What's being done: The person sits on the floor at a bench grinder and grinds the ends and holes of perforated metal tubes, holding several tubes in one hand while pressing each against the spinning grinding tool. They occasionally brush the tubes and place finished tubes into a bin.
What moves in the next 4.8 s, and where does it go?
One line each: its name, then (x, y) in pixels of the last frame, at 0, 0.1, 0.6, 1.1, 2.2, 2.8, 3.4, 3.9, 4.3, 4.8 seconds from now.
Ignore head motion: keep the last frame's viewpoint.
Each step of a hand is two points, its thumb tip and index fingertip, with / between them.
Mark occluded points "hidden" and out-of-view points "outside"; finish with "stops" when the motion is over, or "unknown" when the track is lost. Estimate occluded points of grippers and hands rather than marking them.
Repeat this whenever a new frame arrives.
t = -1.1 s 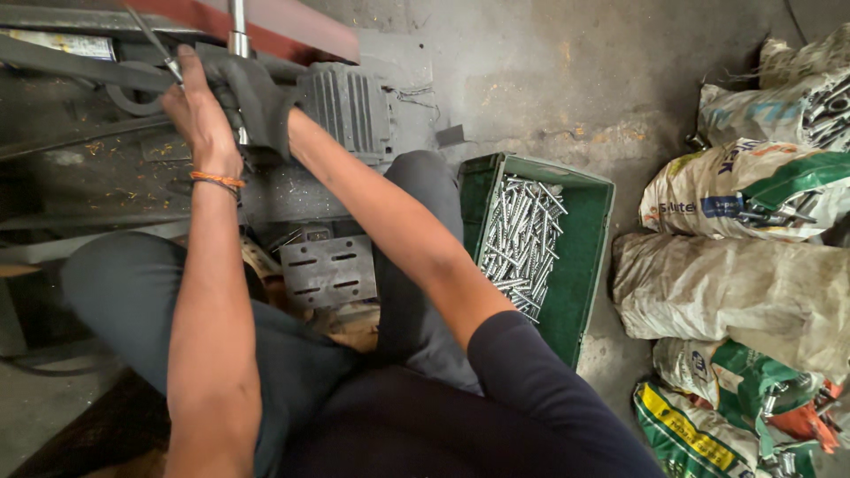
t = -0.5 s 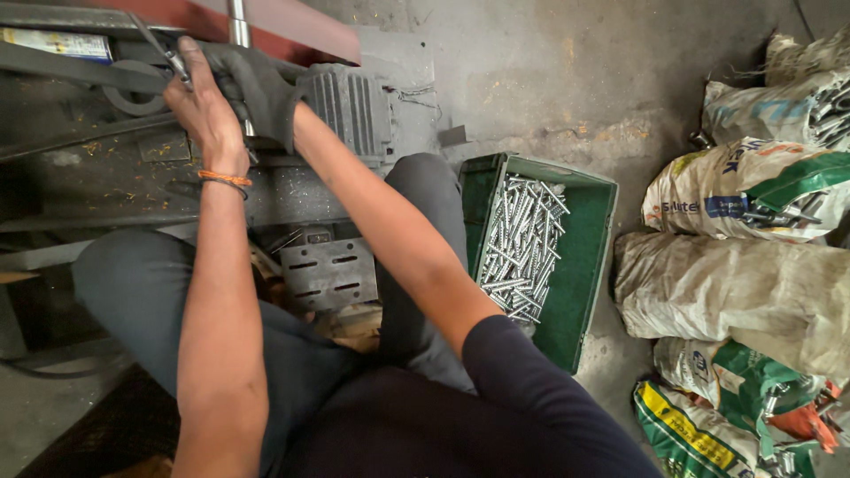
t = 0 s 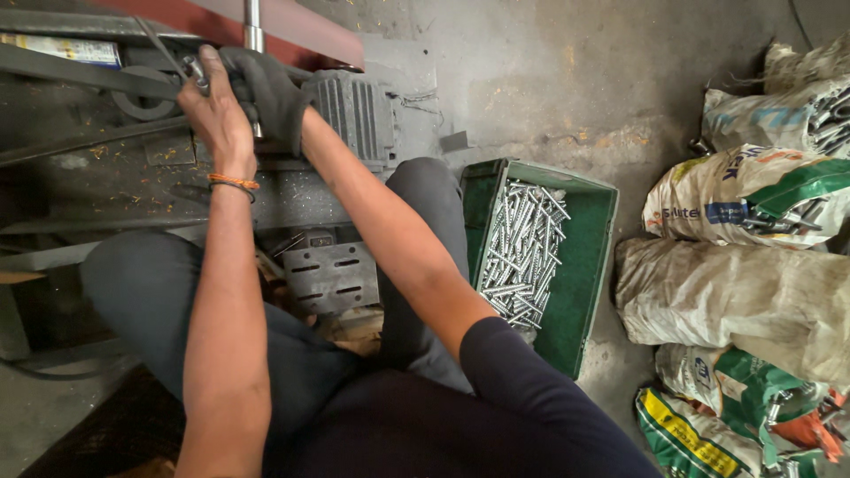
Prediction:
bunch of perforated metal tubes: (195, 72) (194, 72) (197, 77) (199, 75) (143, 126) (188, 165) (60, 137) (166, 173) (152, 161) (206, 116)
metal holding rod with handle: (254, 50) (254, 50) (254, 56) (256, 52) (260, 137) (313, 241) (333, 219) (326, 209) (295, 180) (305, 184)
single perforated metal tube: (252, 12) (253, 12) (254, 16) (254, 12) (223, 90) (218, 161) (156, 131) (89, 99) (82, 78) (223, 75)
left hand: (197, 28)/(226, 73) (197, 29)/(225, 75) (200, 31)/(224, 68) (201, 31)/(225, 69) (166, 102)/(129, 82) (175, 157)/(170, 135) (90, 118)/(14, 96) (74, 91)/(128, 93) (70, 70)/(115, 84) (245, 105)/(262, 115)
right hand: (196, 71)/(188, 54) (196, 64)/(190, 61) (196, 68)/(194, 71) (194, 66)/(192, 73) (240, 165)/(236, 146) (327, 291)/(317, 260) (367, 287)/(359, 262) (368, 255)/(364, 256) (337, 228)/(327, 226) (274, 193)/(267, 186)

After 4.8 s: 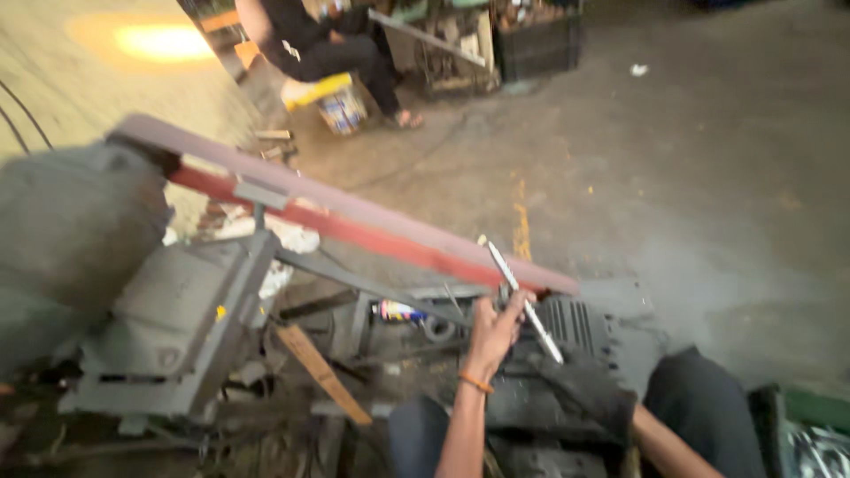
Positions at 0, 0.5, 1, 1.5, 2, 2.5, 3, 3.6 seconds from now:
bunch of perforated metal tubes: (502, 303) (478, 295) (504, 316) (519, 310) (507, 311) (505, 338) (509, 348) (506, 348)
metal holding rod with handle: (556, 358) (551, 331) (556, 342) (562, 333) (548, 330) (545, 335) stops
single perforated metal tube: (513, 283) (513, 270) (518, 269) (527, 262) (522, 268) (534, 280) stops
left hand: (524, 294)/(532, 303) (494, 284)/(491, 286) (537, 310)/(533, 308) (549, 305)/(545, 302) (528, 298)/(531, 305) (507, 300)/(518, 306) (498, 301)/(510, 305) (480, 301)/(496, 304)
right hand: (534, 361)/(527, 361) (530, 334)/(526, 313) (528, 336)/(526, 325) (534, 326)/(533, 313) (522, 324)/(519, 320) (521, 337)/(522, 346) (517, 343)/(511, 336) (523, 346)/(522, 347)

